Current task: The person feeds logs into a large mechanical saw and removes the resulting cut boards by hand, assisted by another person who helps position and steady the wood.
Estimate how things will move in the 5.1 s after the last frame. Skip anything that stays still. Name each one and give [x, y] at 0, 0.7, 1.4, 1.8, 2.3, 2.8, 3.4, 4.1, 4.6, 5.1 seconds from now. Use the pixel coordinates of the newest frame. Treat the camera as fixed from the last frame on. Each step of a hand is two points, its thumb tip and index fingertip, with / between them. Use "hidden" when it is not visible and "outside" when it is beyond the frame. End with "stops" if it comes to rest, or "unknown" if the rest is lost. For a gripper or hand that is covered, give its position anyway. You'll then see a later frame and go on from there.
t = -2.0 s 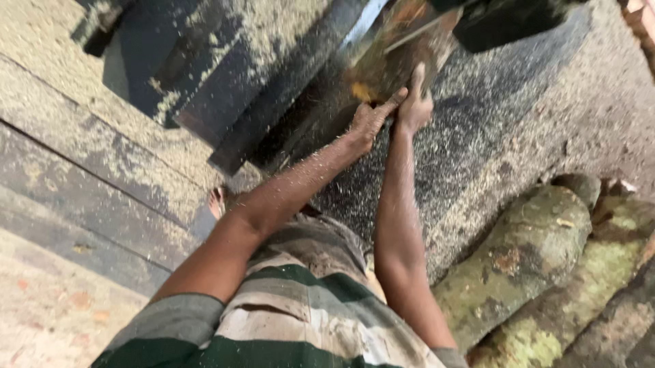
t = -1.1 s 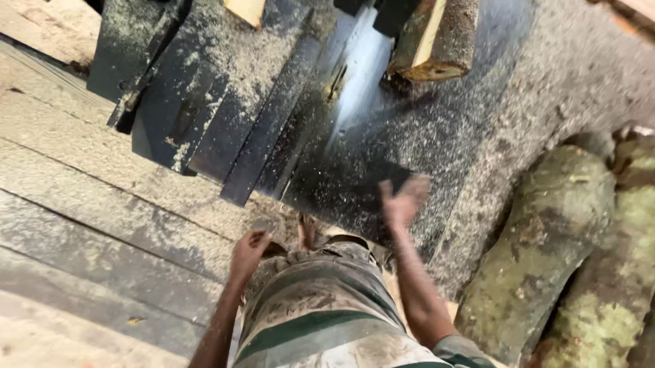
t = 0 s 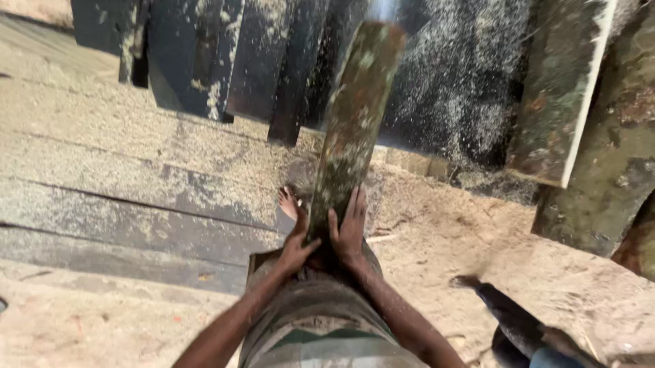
dark bark-covered split log: [355, 138] [360, 26] [335, 44] outside outside outside [206, 53] [322, 36] outside hidden
half log with pale cut face: [563, 87] [563, 87] [563, 87] [563, 87] [563, 87] [563, 87] [563, 87] [563, 87] [524, 92] [510, 69]
left hand: [321, 238]/[307, 210] [335, 124]/[298, 132] [240, 249]/[228, 261] [251, 210]/[248, 216] [256, 239]/[250, 243] [258, 201]/[255, 200] [277, 201]/[283, 202] [287, 176]/[294, 194] [305, 104]/[309, 113] [479, 177]/[447, 142]
right hand: [331, 210]/[357, 188] [356, 70]/[376, 50] [344, 134]/[361, 96] [333, 76]/[347, 30] [391, 49]/[399, 20] [396, 34]/[421, 15] [289, 132]/[319, 114] [352, 133]/[361, 112] [523, 118]/[524, 118] [492, 106]/[509, 98]

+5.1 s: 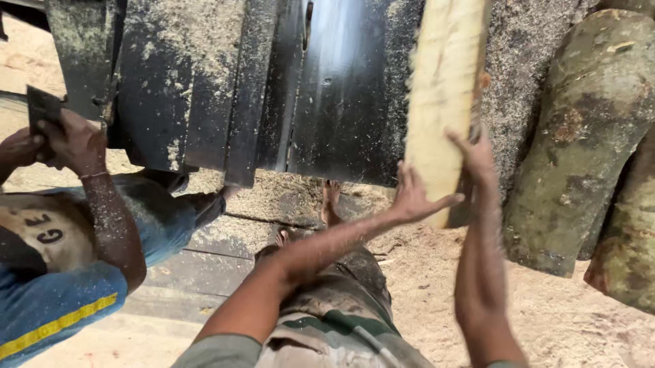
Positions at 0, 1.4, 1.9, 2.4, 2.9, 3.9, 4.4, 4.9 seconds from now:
half log with pale cut face: [447, 102] [298, 89] [305, 55] [305, 67] [307, 24] outside outside [410, 127]
left hand: [449, 198]/[418, 167] [301, 200]/[261, 165] [316, 136]/[275, 106] [276, 165]/[272, 129] [277, 102]/[271, 59] [248, 184]/[245, 186] [261, 222]/[239, 228] [301, 227]/[289, 212]
right hand: [448, 132]/[470, 121] [300, 165]/[337, 152] [304, 95]/[329, 93] [316, 120]/[347, 109] [328, 60]/[352, 49] [290, 99]/[299, 76] [307, 128]/[313, 103] [366, 144]/[410, 123]

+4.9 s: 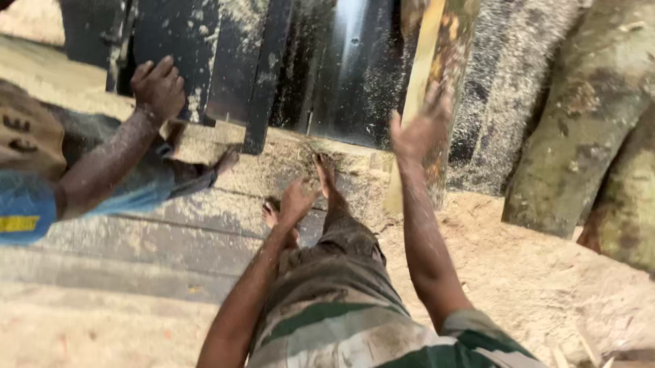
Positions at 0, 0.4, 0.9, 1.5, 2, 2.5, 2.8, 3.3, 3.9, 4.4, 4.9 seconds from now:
half log with pale cut face: [435, 97] [433, 92] [324, 130] [328, 62] [332, 24] [330, 33] [330, 21] outside hidden hidden hidden
thin slab with orange-spotted bark: hidden hidden hidden [503, 6] [503, 6] [503, 6] [503, 6] [503, 6] [506, 39] [385, 105] [307, 90]
left hand: [318, 196]/[305, 182] [371, 153]/[360, 161] [280, 199]/[286, 195] [318, 175]/[293, 138] [326, 86]/[299, 49] [297, 87]/[292, 82] [306, 53]/[298, 55] outside [303, 88]/[300, 81] [330, 204]/[324, 196] [290, 173]/[291, 175]
right hand: [392, 112]/[441, 89] [445, 115]/[438, 113] [316, 175]/[346, 157] [315, 127]/[346, 110] [326, 41]/[349, 43] [339, 104]/[351, 96] [342, 72]/[352, 66] [403, 75]/[404, 69] [468, 107]/[515, 93] [338, 187]/[381, 175] [304, 137]/[324, 120]

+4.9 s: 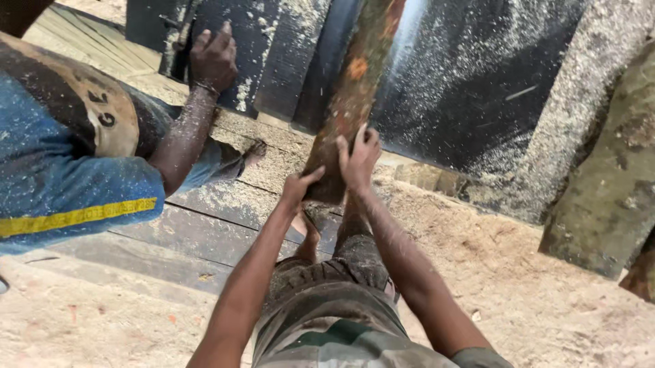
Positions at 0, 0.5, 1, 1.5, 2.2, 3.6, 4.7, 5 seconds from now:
thin slab with orange-spotted bark: [353, 92] [350, 76] [372, 10] [355, 8] [355, 8] [330, 60] hidden hidden
thick knotted greenish log: [609, 174] [609, 174] [609, 174] [609, 174] [609, 174] [609, 174] [571, 170] [560, 161]
left hand: [322, 171]/[321, 174] [325, 166]/[334, 187] [350, 69]/[360, 86] [320, 173]/[325, 186] [286, 202]/[279, 195] [296, 117]/[302, 130] [510, 253]/[526, 248] [509, 285]/[520, 271]
right hand: [340, 137]/[361, 124] [356, 173]/[362, 153] [409, 172]/[411, 163] [436, 193]/[437, 187] [385, 143]/[428, 136] [364, 243]/[379, 219] [496, 246]/[481, 237] [476, 242]/[486, 242]

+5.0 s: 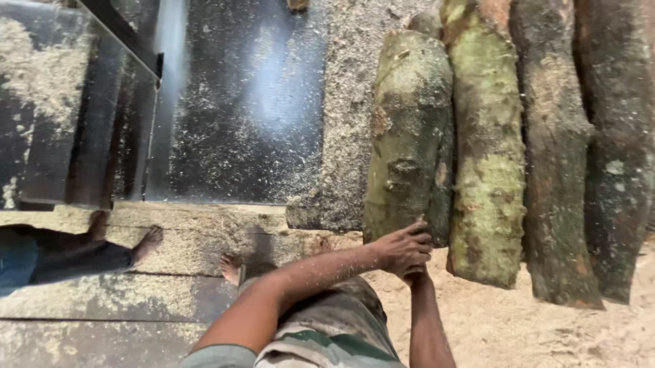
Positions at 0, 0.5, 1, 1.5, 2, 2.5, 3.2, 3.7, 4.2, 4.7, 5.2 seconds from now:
thick knotted greenish log: [407, 138] [292, 127] [246, 111] [232, 100] [241, 124] [234, 141] [224, 154] [184, 131] [185, 82] [187, 55] [183, 30]
left hand: [415, 272]/[424, 255] [250, 254]/[249, 225] [261, 214]/[239, 206] [246, 195]/[261, 199] [220, 216]/[239, 215] [213, 226]/[238, 226] [207, 249]/[228, 245] [216, 228]/[202, 216] [201, 171]/[208, 173] [216, 110]/[196, 120] [211, 131]/[194, 98]
right hand: [402, 239]/[414, 236] [344, 202]/[340, 212] [273, 194]/[297, 187] [263, 190]/[297, 189] [296, 187]/[277, 203] [292, 216]/[275, 221] [283, 228]/[276, 234] [236, 200]/[251, 189] [258, 153]/[276, 157] [236, 88]/[245, 96] [230, 77]/[266, 75]

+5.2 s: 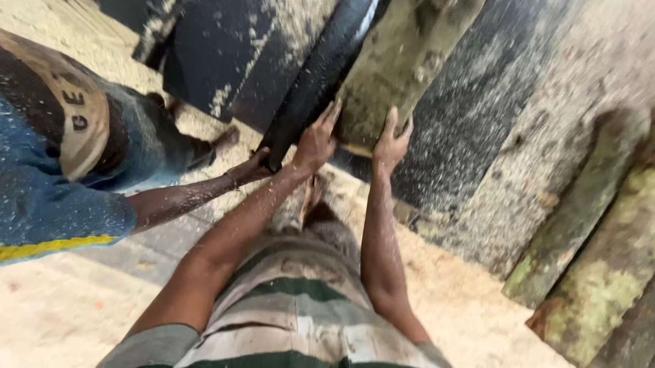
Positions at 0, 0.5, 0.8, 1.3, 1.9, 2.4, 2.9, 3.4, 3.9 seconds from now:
thick knotted greenish log: [401, 66] [406, 42] [415, 30] [421, 4] [471, 36] [438, 144] [325, 187] [337, 153] [345, 140]
left hand: [326, 138]/[334, 100] [338, 109]/[347, 65] [359, 73]/[361, 42] [319, 178]/[318, 174] [243, 237]/[237, 231] [296, 231]/[292, 208] [281, 283]/[270, 252] [297, 243]/[292, 218] [307, 227]/[281, 180]
right hand: [392, 117]/[410, 118] [406, 84]/[424, 88] [427, 51]/[444, 61] outside/[480, 5] [438, 124]/[451, 116] [393, 160]/[445, 151] [292, 250]/[327, 234] [315, 201]/[343, 190] [330, 181]/[354, 170]

